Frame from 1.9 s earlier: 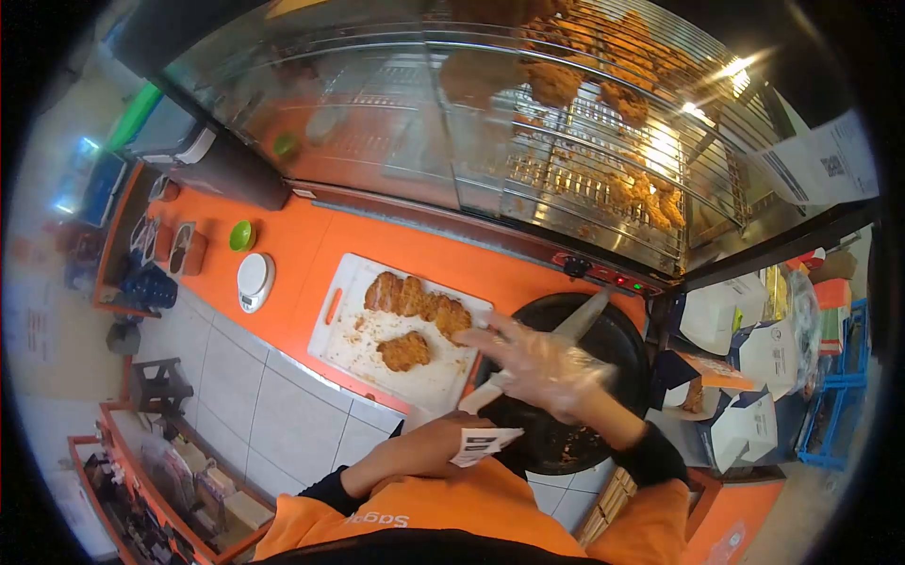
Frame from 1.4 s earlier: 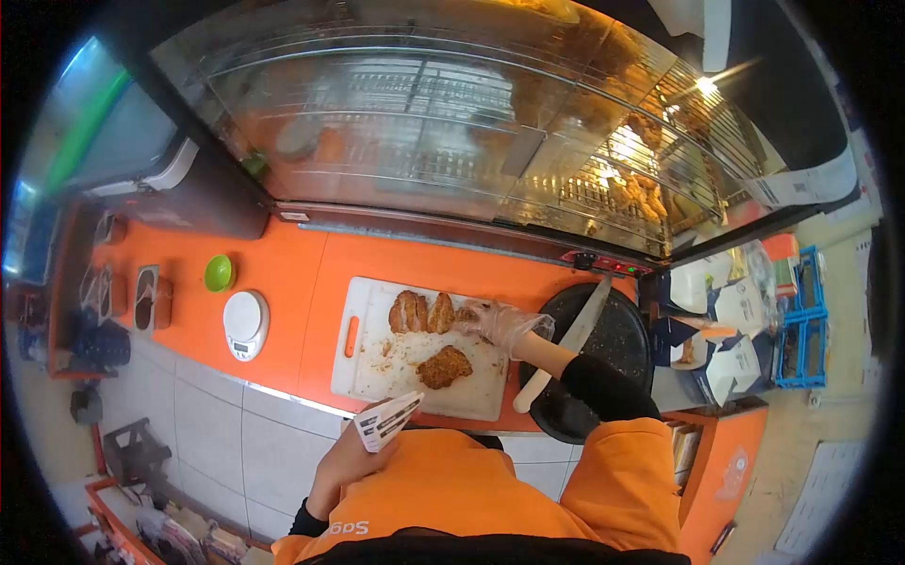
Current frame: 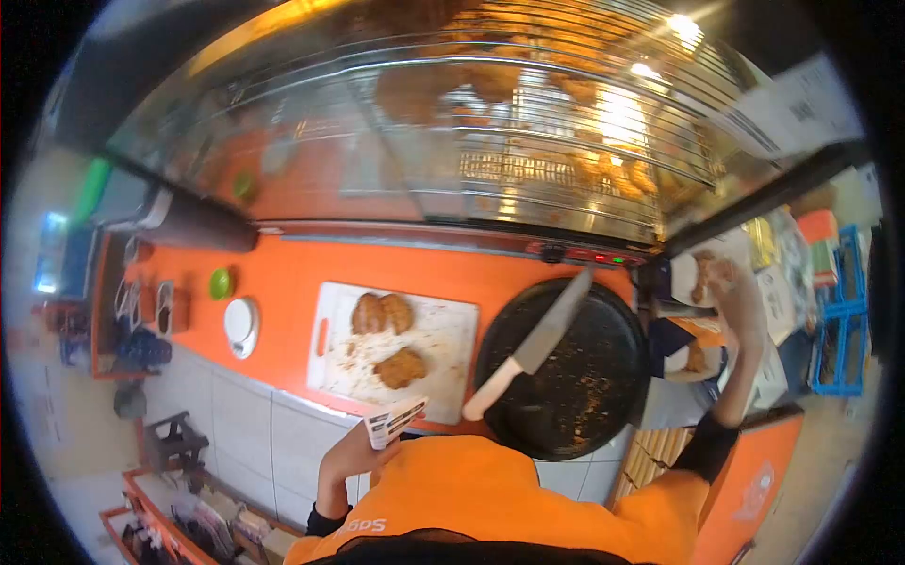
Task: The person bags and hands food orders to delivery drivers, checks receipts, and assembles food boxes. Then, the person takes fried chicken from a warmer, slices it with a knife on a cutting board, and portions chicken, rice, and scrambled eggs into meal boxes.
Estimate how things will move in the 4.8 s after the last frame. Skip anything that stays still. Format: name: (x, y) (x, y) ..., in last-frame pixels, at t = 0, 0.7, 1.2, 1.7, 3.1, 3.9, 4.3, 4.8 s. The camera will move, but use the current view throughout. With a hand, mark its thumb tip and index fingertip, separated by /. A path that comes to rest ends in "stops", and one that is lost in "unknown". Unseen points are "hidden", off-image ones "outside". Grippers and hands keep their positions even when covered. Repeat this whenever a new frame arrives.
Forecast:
white paper receipts: (394, 421) (270, 352) (353, 353) (406, 371) (291, 321) (401, 307) stops
white-handled kitchen knife: (534, 346) (534, 346) (534, 346) (534, 346) (428, 392) (401, 370) stops
sliced fried chicken portion: (382, 314) (391, 314) (591, 375) (742, 380) (727, 394) stops
left hand: (388, 440)/(407, 413) (279, 372)/(289, 351) (350, 376)/(377, 355) (408, 395)/(432, 372) (312, 332)/(313, 293) (407, 317)/(429, 295) (410, 311)/(430, 293) (410, 309)/(426, 293)
right hand: (702, 280)/(702, 268) (380, 324)/(383, 306) (570, 390)/(601, 366) (741, 372)/(750, 379) (403, 422)/(420, 414) (388, 396)/(400, 384) stops

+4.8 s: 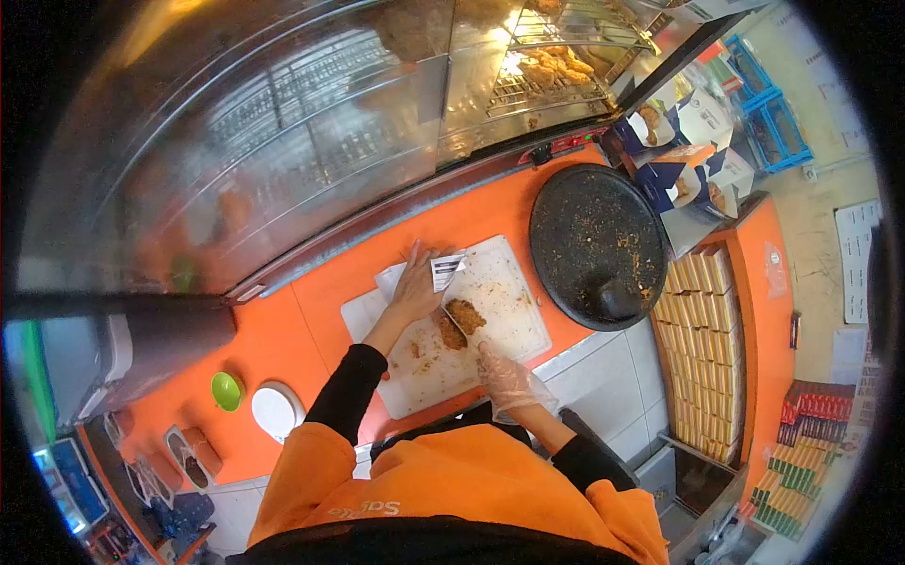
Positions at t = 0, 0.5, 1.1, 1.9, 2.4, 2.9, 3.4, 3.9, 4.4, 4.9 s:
white paper receipts: (436, 273) (436, 261) (445, 270) (419, 272) (403, 276) (406, 279) (431, 253) (444, 244) (396, 265) (398, 272)
white-handled kitchen knife: (465, 336) (466, 326) (466, 332) (438, 342) (436, 346) (430, 349) (479, 315) (473, 321) (445, 340) (440, 336)
left hand: (451, 273)/(457, 248) (453, 261)/(456, 234) (454, 281)/(465, 246) (433, 274)/(441, 252) (419, 279)/(422, 256) (422, 282)/(425, 260) (448, 247)/(445, 230) (461, 248)/(466, 229) (422, 262)/(419, 239) (413, 278)/(415, 259)
right hand: (478, 362)/(480, 343) (478, 360)/(479, 341) (477, 363)/(481, 343) (447, 371)/(452, 354) (447, 373)/(448, 358) (446, 378)/(448, 363) (495, 336)/(499, 330) (484, 342)/(485, 328) (472, 365)/(469, 358) (455, 372)/(454, 358)

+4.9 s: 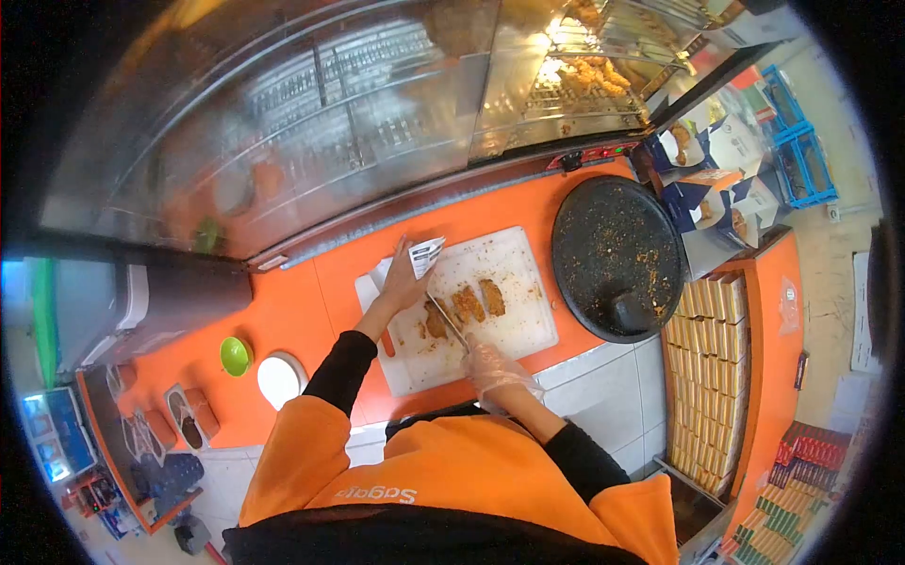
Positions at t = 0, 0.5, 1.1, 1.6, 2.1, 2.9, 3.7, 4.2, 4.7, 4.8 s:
white paper receipts: (420, 258) (335, 339) (411, 228) (484, 110) (588, 84) (763, 174) (780, 158) (758, 190) (765, 226) (764, 238)
white-handled kitchen knife: (452, 328) (587, 260) (610, 264) stops
breaded fried chicken cutlet: (462, 307) (462, 307) (459, 309) (507, 324) (794, 212) (730, 180) stops
left hand: (433, 266)/(438, 248) (359, 315)/(346, 288) (436, 237)/(433, 188) (516, 118)/(496, 87) (605, 95)/(595, 89) (773, 155)/(748, 131) (779, 143)/(770, 132) (771, 203)/(754, 184) (777, 224)/(763, 209) (777, 229)/(764, 216)
right hand: (463, 363)/(463, 351) (573, 313)/(587, 300) (439, 326)/(456, 289) (512, 334)/(512, 314) (802, 217)/(805, 206) (750, 164)/(740, 153) (747, 116)/(745, 112) (775, 191)/(765, 186) (776, 283)/(769, 292) (774, 295)/(768, 305)

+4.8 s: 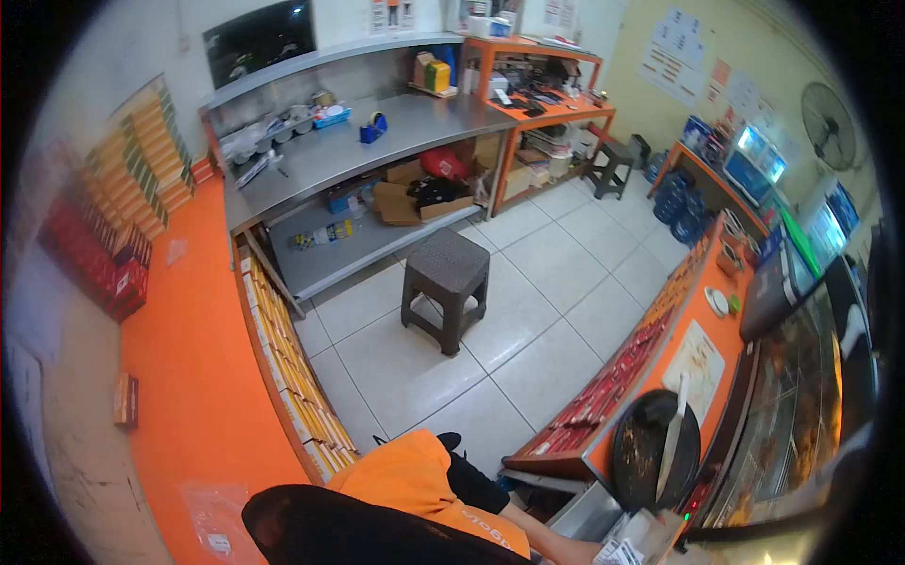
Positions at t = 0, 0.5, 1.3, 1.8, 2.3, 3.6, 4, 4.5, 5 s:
white paper receipts: (621, 551) (584, 354) (641, 407) (650, 508) (678, 538) outside outside stops
small green sauce packet: hidden hidden (612, 526) outside outside stops
small green sauce packet: hidden (623, 375) (653, 436) (628, 548) hidden hidden hidden hidden hidden
left hand: outside (596, 373)/(606, 361) (649, 425)/(650, 422) (638, 538)/(646, 542) (668, 538)/(667, 549) outside outside outside outside
right hand: (613, 495)/(597, 486) (618, 387)/(600, 381) (626, 531)/(630, 529) outside outside outside outside outside outside

